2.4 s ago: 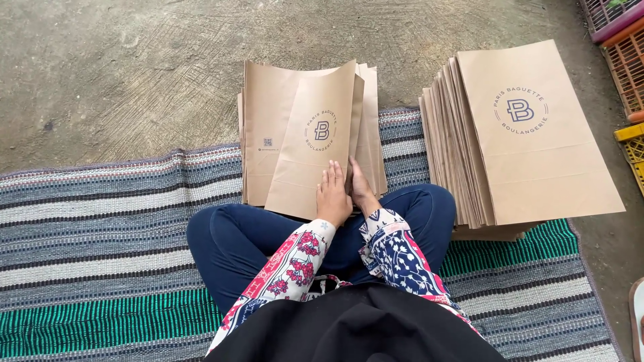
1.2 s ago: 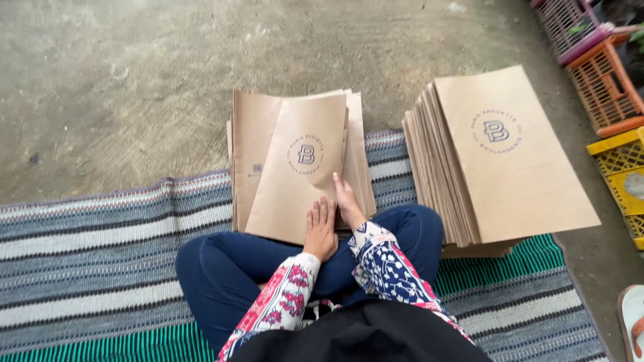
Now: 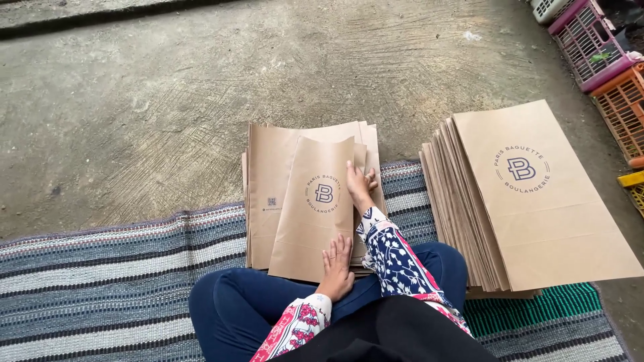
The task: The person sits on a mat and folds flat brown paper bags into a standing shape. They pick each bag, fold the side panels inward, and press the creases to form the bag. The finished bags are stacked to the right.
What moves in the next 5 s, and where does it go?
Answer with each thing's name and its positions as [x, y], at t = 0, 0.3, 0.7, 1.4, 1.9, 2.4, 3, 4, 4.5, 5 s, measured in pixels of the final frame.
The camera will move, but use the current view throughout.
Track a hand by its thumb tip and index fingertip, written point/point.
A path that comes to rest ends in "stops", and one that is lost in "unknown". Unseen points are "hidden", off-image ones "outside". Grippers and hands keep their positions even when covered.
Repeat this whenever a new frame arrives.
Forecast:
left hand: [350, 273]/[349, 238] [356, 275]/[352, 238] [362, 272]/[356, 237] [360, 277]/[360, 249] [367, 267]/[362, 235] [367, 271]/[362, 237] [367, 274]/[360, 240] [367, 273]/[363, 234] [360, 279]/[359, 255] [300, 256]/[293, 236]
right hand: [350, 161]/[351, 166] [359, 157]/[358, 166] [361, 162]/[369, 158] [362, 165]/[369, 148] [350, 176]/[339, 153] [326, 176]/[333, 155] [323, 184]/[335, 163] [327, 159]/[338, 140] [325, 204]/[330, 183] [322, 225]/[331, 206]

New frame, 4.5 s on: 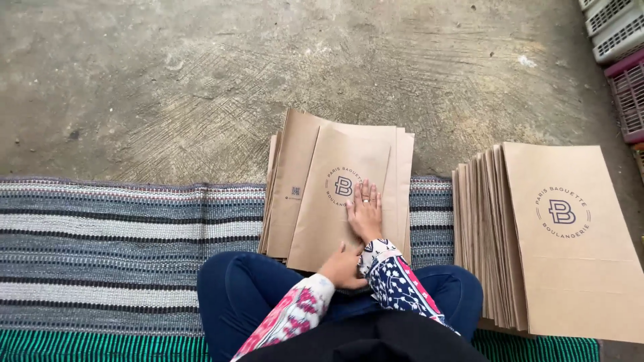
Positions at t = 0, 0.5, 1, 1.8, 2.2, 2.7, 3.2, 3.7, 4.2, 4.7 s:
brown paper bag with logo: [340, 202] [339, 202] [338, 194] [339, 192] [340, 192] [318, 196] [378, 181] [564, 230] [543, 226] [542, 228]
left hand: [370, 285]/[371, 261] [313, 250]/[310, 228] [310, 249]/[309, 226] [316, 251]/[309, 224] [316, 251]/[296, 221] [299, 269]/[293, 237] [363, 284]/[358, 253] [560, 312]/[538, 263] [528, 302]/[514, 262] [536, 304]/[508, 262]
right hand: [347, 202]/[356, 183] [340, 223]/[352, 206] [345, 214]/[352, 194] [342, 228]/[364, 209] [374, 240]/[395, 233] [356, 245]/[364, 238] [465, 240]/[464, 234] [643, 288]/outside [620, 287]/[621, 281] [628, 294]/[626, 283]

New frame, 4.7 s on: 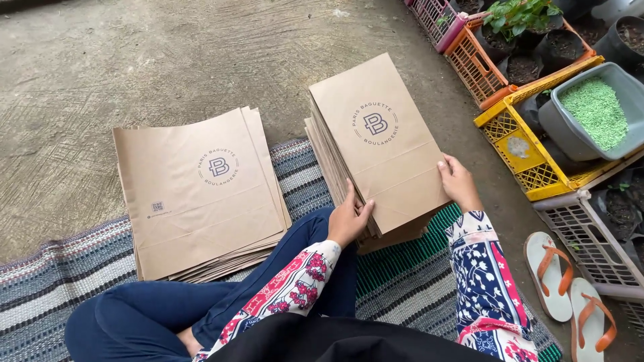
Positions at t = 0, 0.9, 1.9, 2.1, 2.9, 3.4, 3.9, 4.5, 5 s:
brown paper bag with logo: [380, 142] [388, 142] [399, 141] stops
brown paper bag with logo: [199, 190] [199, 190] [199, 190] [199, 190] [199, 190] [199, 193] [190, 193] [188, 190] [181, 191]
left hand: [372, 204]/[347, 181] [369, 204]/[350, 179] [171, 277]/[152, 258] [180, 276]/[158, 260] [174, 276]/[157, 261] [172, 276]/[153, 258] [171, 276]/[152, 257] [176, 267]/[171, 262] [168, 271]/[156, 258]
right hand: [441, 163]/[442, 156] [456, 166]/[462, 157] [237, 248]/[242, 214] [242, 267]/[230, 221] [246, 254]/[235, 225] [243, 251]/[241, 247] [232, 239]/[232, 237] [226, 239]/[226, 238] [221, 241]/[221, 241]

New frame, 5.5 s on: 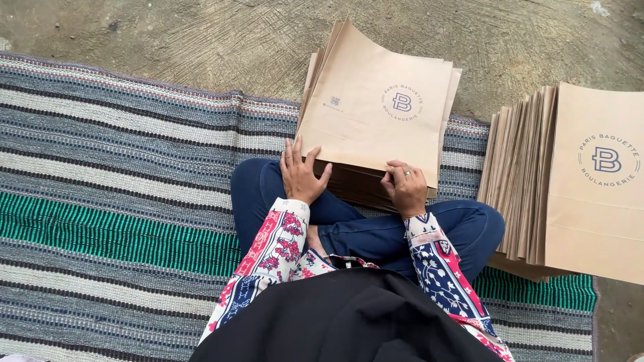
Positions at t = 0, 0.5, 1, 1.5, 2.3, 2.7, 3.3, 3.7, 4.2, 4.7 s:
brown paper bag with logo: [377, 109] [377, 117] [368, 123] [361, 132] [359, 150] [367, 143] [369, 128] stops
left hand: [330, 165]/[319, 149] [317, 166]/[308, 146] [321, 161]/[309, 162] [356, 184]/[356, 184] [315, 187]/[318, 183] [331, 198]/[341, 191] [331, 192]/[305, 174] [341, 186]/[321, 167] [336, 187]/[327, 174] [340, 178]/[337, 166]
right hand: [388, 172]/[388, 172] [390, 180]/[389, 178] [378, 174]/[363, 155] [372, 169]/[355, 153] [387, 150]/[403, 122] [431, 50]/[433, 44] [430, 38]/[410, 34] [432, 41]/[417, 31] [425, 40]/[421, 38] [430, 33]/outside

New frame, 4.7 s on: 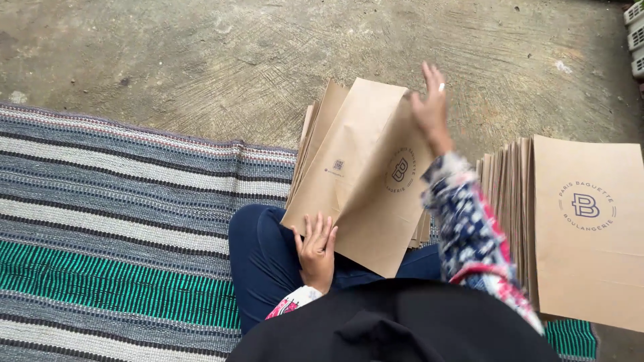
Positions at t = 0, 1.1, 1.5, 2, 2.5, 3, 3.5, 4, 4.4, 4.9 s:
left hand: [335, 229]/[332, 217] [355, 221]/[347, 196] [355, 220]/[347, 192] [357, 223]/[353, 193] [354, 241]/[352, 204] [358, 248]/[362, 209] [359, 255]/[366, 216] stops
right hand: [414, 97]/[422, 61] [375, 133]/[396, 120] [352, 174]/[385, 156] [355, 181]/[384, 161] [353, 191]/[377, 171] [372, 140]/[393, 124] [389, 104]/[415, 89] [404, 81]/[419, 70] [412, 84]/[421, 71] [412, 82]/[417, 68]

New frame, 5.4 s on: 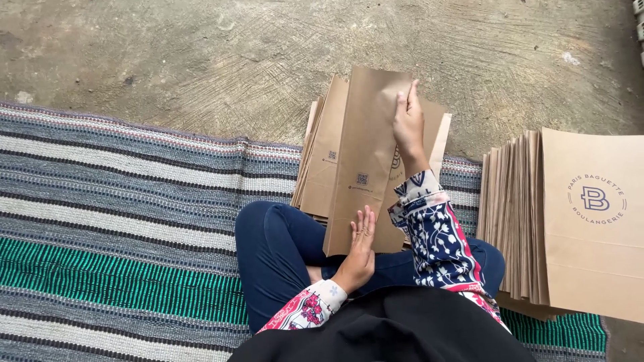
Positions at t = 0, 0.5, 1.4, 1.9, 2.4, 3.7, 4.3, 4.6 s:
brown paper bag with logo: [378, 166] [379, 166] [380, 167] [375, 165] [373, 166] [381, 169] [395, 170] [401, 171]
left hand: [368, 250]/[373, 212] [369, 251]/[373, 215] [370, 251]/[377, 217] [369, 244]/[372, 210] [358, 175]/[320, 151] [367, 209]/[360, 163] [370, 216]/[371, 173] [373, 222]/[378, 179]
right hand: [402, 95]/[419, 80] [409, 89]/[416, 74] [416, 77]/[414, 76] [390, 134]/[402, 120] [392, 149]/[400, 132] [376, 157]/[391, 138] [368, 127]/[408, 105] [390, 106]/[417, 83]

